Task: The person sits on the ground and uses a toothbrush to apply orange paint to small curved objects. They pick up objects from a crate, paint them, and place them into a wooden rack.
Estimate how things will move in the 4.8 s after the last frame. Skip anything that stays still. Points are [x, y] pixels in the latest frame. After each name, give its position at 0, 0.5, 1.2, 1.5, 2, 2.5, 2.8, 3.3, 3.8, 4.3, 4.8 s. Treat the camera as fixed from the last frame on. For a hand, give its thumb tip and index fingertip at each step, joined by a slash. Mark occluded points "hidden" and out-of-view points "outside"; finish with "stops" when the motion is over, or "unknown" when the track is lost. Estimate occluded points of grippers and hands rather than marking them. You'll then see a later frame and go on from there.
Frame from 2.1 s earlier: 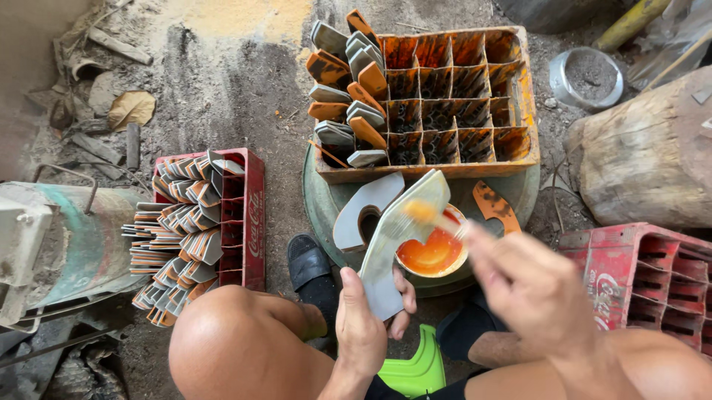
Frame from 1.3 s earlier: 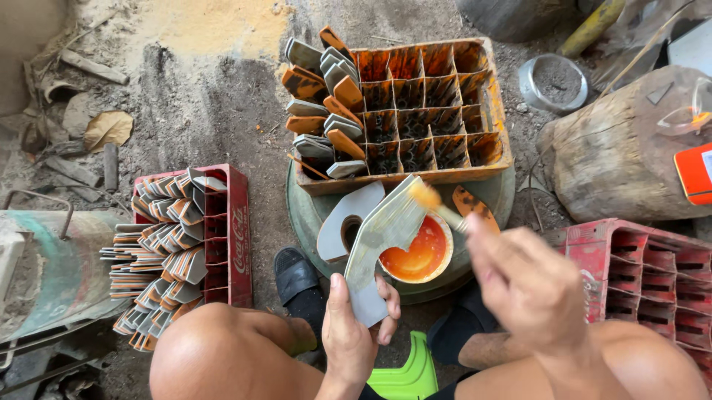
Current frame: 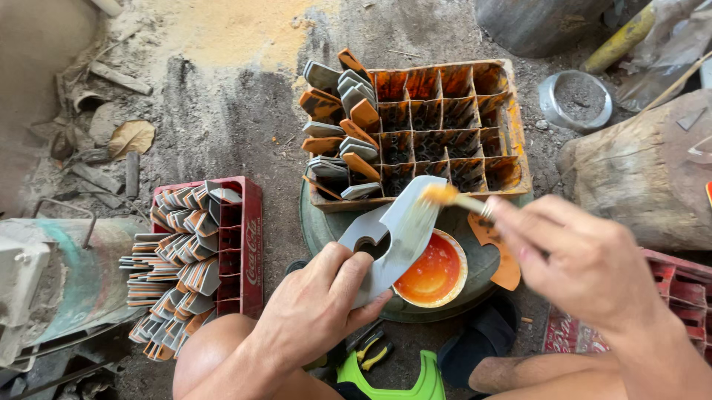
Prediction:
toothbrush with orange-stained head: [483, 208] [522, 195] [522, 187] [447, 253] [477, 221] [447, 273] [434, 277] [463, 251] [456, 261] [471, 329] [470, 277]
stack of grey curved flat pieces: [403, 242] [418, 256] [408, 250] [405, 250] [408, 247] [401, 241] [395, 235] [398, 234] [399, 236] [422, 289] [411, 276]
left hand: [385, 302]/[367, 263] [390, 311]/[377, 269] [386, 308]/[371, 266] [388, 304]/[374, 264] [386, 306]/[372, 267] [397, 310]/[362, 256] [400, 311]/[347, 228] [398, 305]/[355, 227] [400, 307]/[358, 265] [401, 348]/[379, 272] [402, 332]/[337, 229]
right hand: [508, 242]/[493, 213] [540, 223]/[536, 193] [537, 218]/[532, 188] [469, 282]/[455, 250] [474, 255]/[471, 223] [478, 294]/[461, 262] [463, 296]/[447, 267] [467, 282]/[458, 253] [481, 279]/[468, 249] [449, 327]/[466, 309] [429, 320]/[461, 316]

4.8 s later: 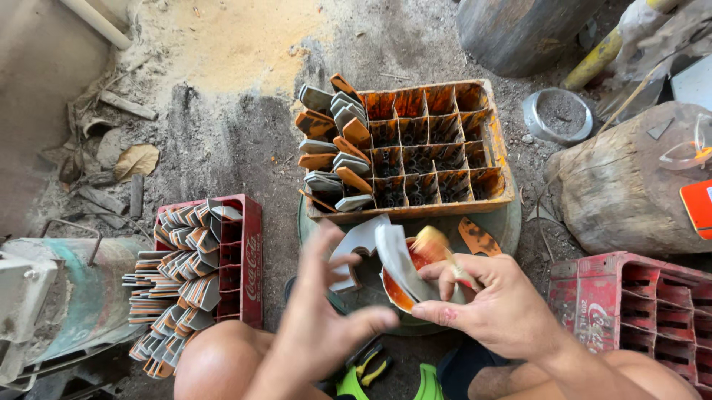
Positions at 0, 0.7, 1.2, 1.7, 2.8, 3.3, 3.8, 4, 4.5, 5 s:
toothbrush with orange-stained head: [458, 270] [422, 269] [408, 316] [425, 303] [454, 311] [469, 255] [455, 262] [502, 241] [441, 283] [453, 267]
stack of grey curved flat pieces: [403, 270] [325, 275] [327, 275] [320, 279] [404, 330] [393, 324] [379, 315] [374, 285] [389, 266] [395, 266]
left hand: [394, 324]/[331, 226] [341, 300]/[338, 264] [338, 302]/[336, 263] [322, 303]/[331, 264] [384, 376]/[426, 349] [376, 373]/[414, 339] [371, 374]/[403, 330] [386, 356]/[391, 303] [344, 300]/[369, 252] [347, 302]/[377, 254]
right hand: [420, 312]/[451, 308] [438, 286]/[426, 262] [419, 330]/[410, 309] [452, 314]/[429, 311] [474, 313]/[460, 280] [479, 288]/[474, 258] [467, 288]/[460, 257] [514, 263]/[514, 233] [455, 297]/[446, 271] [470, 284]/[462, 259]

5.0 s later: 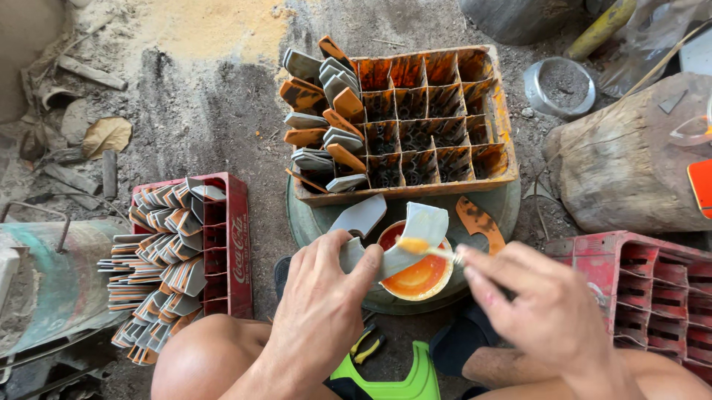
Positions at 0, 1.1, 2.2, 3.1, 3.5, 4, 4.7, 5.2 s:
toothbrush with orange-stained head: [455, 257] [452, 277] [511, 200] [507, 250] [563, 223] [561, 220] [706, 206] hidden
stack of grey curved flat pieces: [395, 257] [398, 258] [393, 257] [431, 302] [468, 278] [466, 268] [354, 115] [362, 37]
left hand: [345, 295]/[375, 245] [363, 290]/[377, 247] [348, 289]/[368, 244] [414, 354]/[428, 284] [396, 320]/[380, 232] [400, 312]/[381, 283] [313, 144]/[297, 146] [360, 38]/[340, 36]
right hand: [473, 274]/[465, 249] [469, 286]/[459, 257] [512, 220]/[513, 192] [478, 282]/[455, 228] [551, 242]/[514, 199] [547, 237]/[515, 194] [682, 216]/[645, 156] [677, 259]/[699, 219]

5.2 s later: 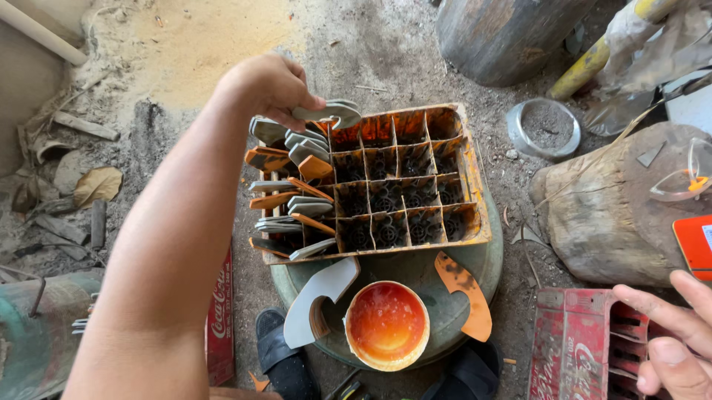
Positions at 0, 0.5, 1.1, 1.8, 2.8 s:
toothbrush with orange-stained head: hidden hidden [664, 335] [610, 324] [601, 321]
stack of grey curved flat pieces: [320, 111] [313, 108] [340, 119] [339, 125] [349, 128]
left hand: [324, 104]/[304, 104] [315, 98]/[302, 99] [337, 109]/[328, 108] [329, 113]/[324, 110] [364, 83]/[326, 46]
right hand: [668, 337]/[691, 286] [641, 348]/[670, 296] [595, 339]/[612, 294] [578, 350]/[577, 298] [554, 343]/[569, 299]

